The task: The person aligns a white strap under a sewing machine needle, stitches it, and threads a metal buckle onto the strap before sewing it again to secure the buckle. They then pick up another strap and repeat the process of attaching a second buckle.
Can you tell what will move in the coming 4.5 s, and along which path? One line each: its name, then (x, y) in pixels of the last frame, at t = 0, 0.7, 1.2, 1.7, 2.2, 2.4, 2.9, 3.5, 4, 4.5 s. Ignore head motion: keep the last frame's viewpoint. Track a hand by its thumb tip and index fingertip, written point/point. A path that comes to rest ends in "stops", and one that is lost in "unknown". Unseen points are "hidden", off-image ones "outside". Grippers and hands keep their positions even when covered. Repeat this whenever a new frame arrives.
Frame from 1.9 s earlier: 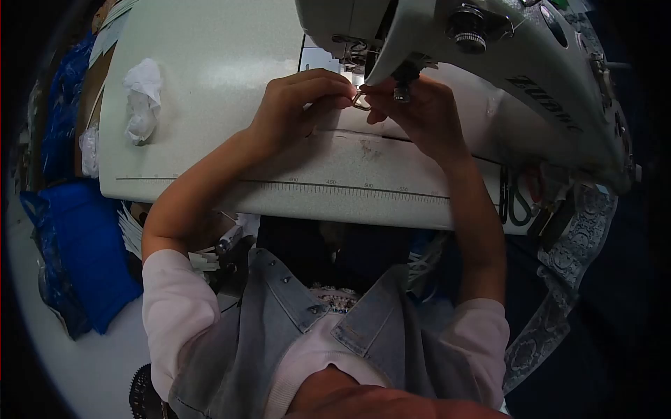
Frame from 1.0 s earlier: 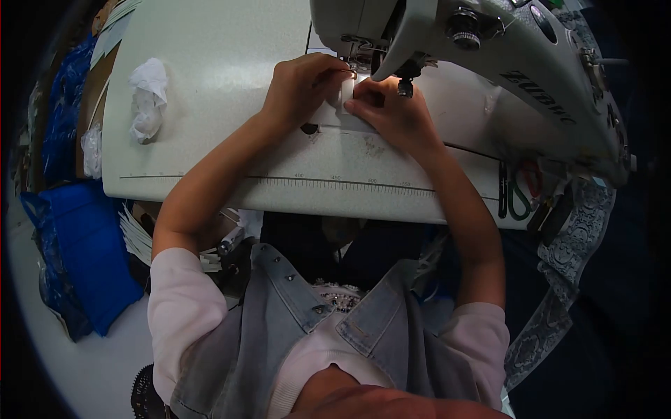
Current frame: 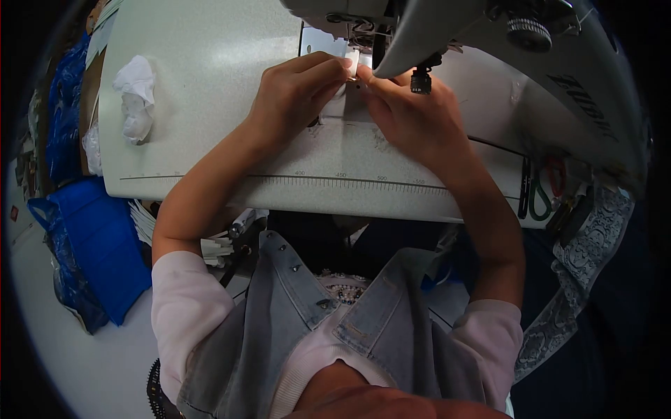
white strap with metal buckle: (352, 66) (354, 66) (353, 70) (352, 69) (354, 63) (356, 64) (355, 61) (356, 63) (355, 60) (230, 54)
left hand: (340, 83)/(351, 69) (350, 82)/(360, 65) (337, 93)/(344, 83) (346, 85)/(349, 71) (345, 72)/(348, 64) (346, 70)/(347, 60) (347, 66)/(346, 56) (346, 62)/(347, 52) (308, 49)/(304, 53) (313, 60)/(333, 50)
right hand: (376, 102)/(381, 101) (374, 94)/(376, 84) (377, 97)/(369, 83) (361, 134)/(358, 98) (361, 112)/(351, 75) (366, 111)/(355, 70) (367, 108)/(353, 64) (380, 106)/(397, 105) (407, 60)/(402, 62) (362, 67)/(375, 57)

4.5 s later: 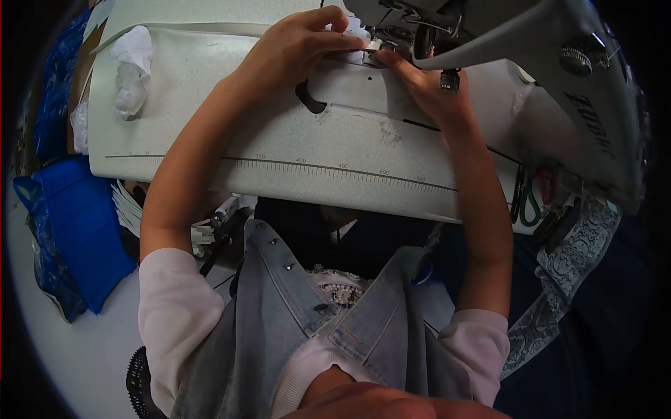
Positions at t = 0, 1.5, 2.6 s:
right hand: (376, 59)/(388, 52) (379, 54)/(391, 41) (395, 72)/(385, 52)

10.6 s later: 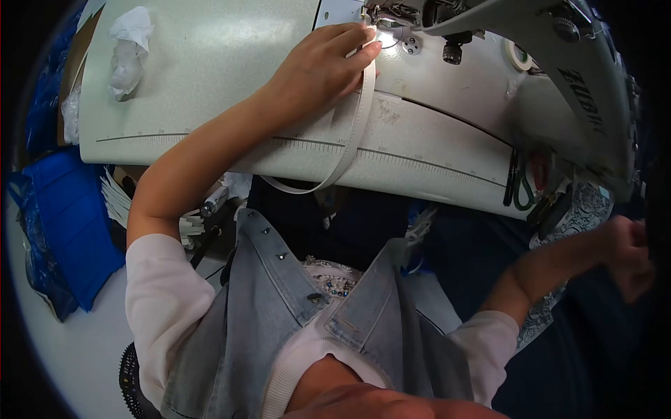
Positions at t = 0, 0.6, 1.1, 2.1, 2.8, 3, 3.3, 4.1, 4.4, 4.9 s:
left hand: (360, 69)/(375, 46) (356, 70)/(372, 47) (364, 65)/(388, 42) (366, 67)/(389, 45) (364, 68)/(383, 45) (365, 67)/(385, 46) (369, 65)/(389, 44) (371, 64)/(392, 43) (370, 63)/(390, 42) (369, 64)/(386, 43)

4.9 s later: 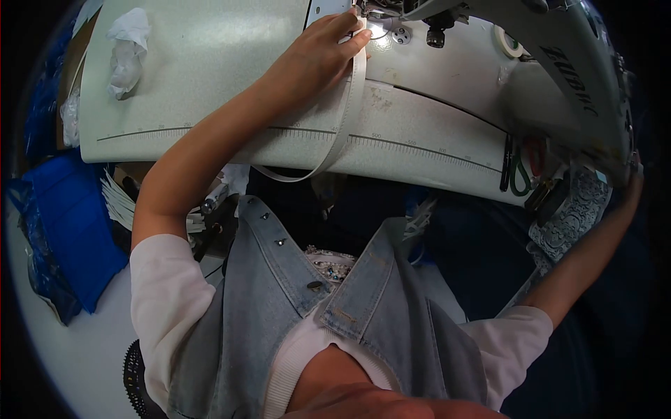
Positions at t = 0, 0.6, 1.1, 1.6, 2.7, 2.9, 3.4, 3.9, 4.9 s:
white strap with metal buckle: (349, 117) (353, 115) (342, 118) (343, 118) (349, 115) (352, 105) (355, 84) (350, 47) (351, 50)
left hand: (359, 54)/(375, 34) (360, 55)/(376, 34) (355, 51)/(377, 33) (338, 45)/(356, 29) (342, 46)/(349, 36) (336, 27)/(345, 21) outside outside (310, 3)/outside
right hand: (634, 160)/(629, 152) (631, 179)/(627, 169) (631, 180)/(629, 175) (395, 114)/(382, 95) (365, 89)/(352, 74) (368, 82)/(357, 62) (358, 74)/(352, 62) (359, 76)/(351, 62) (368, 82)/(355, 64)

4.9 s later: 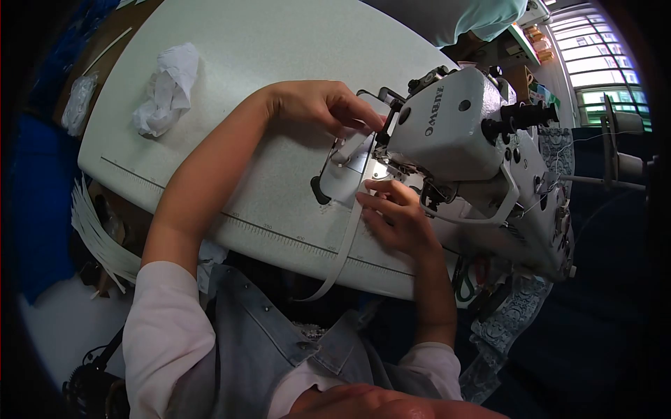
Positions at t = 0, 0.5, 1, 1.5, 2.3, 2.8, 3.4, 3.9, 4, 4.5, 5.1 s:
white strap with metal buckle: (364, 189) (363, 191) (365, 190) (362, 208) (356, 224) (354, 224) (356, 217) (356, 211) (357, 206) (359, 202) (363, 192)
left hand: (346, 137)/(379, 133) (350, 135)/(379, 135) (347, 65)/(357, 53) (346, 68)/(369, 63) (356, 173)/(367, 165) (357, 180)/(365, 169) (359, 182)/(363, 172) (360, 187)/(364, 177) (359, 181)/(364, 169) (350, 193)/(354, 185) (352, 191)/(360, 183)
right hand: (367, 214)/(362, 199) (365, 220)/(360, 203) (360, 239)/(358, 221) (362, 249)/(362, 232) (370, 228)/(364, 198) (369, 229)/(359, 204) (371, 225)/(362, 206) (372, 223)/(363, 205) (375, 217)/(368, 196) (367, 238)/(357, 223) (369, 229)/(359, 210)

